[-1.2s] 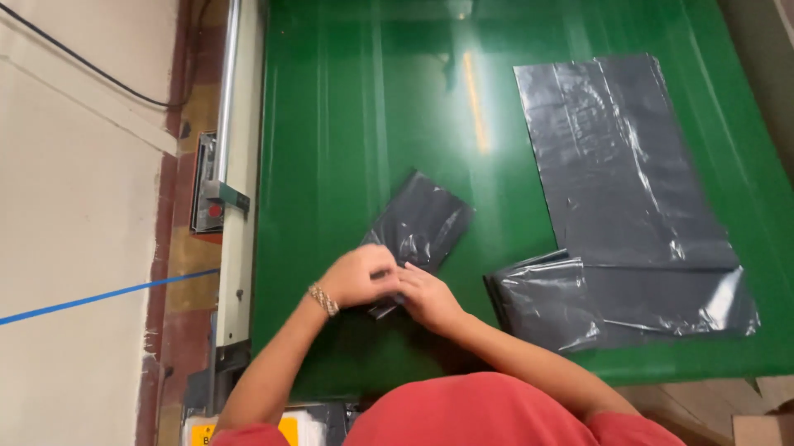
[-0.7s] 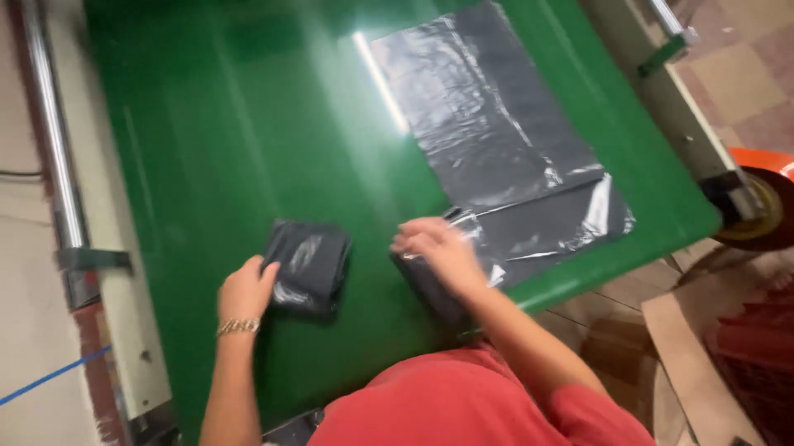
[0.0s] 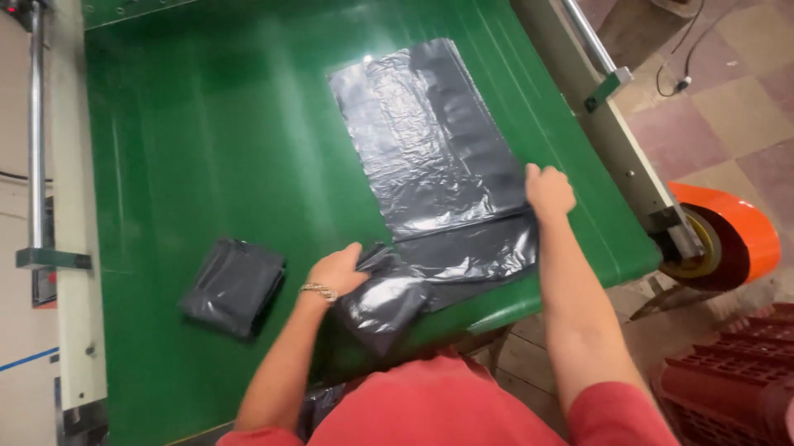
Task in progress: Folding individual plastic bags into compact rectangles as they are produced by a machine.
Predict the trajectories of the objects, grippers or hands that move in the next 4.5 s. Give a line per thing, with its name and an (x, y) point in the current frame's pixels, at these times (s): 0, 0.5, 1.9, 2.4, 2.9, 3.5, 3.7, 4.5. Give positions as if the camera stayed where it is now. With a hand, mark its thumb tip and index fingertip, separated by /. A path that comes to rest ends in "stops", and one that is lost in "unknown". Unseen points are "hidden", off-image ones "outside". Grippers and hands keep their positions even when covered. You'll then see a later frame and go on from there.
folded black plastic bag: (233, 287) (233, 287) (233, 287) (233, 287) (233, 287) (233, 287) (241, 290) (348, 329)
folded black plastic bag: (382, 297) (329, 283) (329, 283) (329, 283) (329, 283) (329, 283) (329, 283) (359, 359)
large black plastic bag: (437, 173) (433, 174) (423, 143) (417, 136) (413, 124) (430, 152) (435, 150) (454, 222)
left hand: (362, 275)/(353, 263) (425, 199)/(410, 170) (394, 147)/(422, 162) (370, 117)/(362, 128) (395, 102)/(395, 109) (282, 227)/(265, 202) (227, 303)/(191, 282) (338, 348)/(323, 324)
right hand: (528, 168)/(538, 183) (511, 201)/(512, 169) (505, 135)/(497, 144) (450, 61)/(459, 66) (441, 66)/(449, 58) (451, 189)/(428, 154) (429, 175)/(417, 162) (468, 237)/(457, 225)

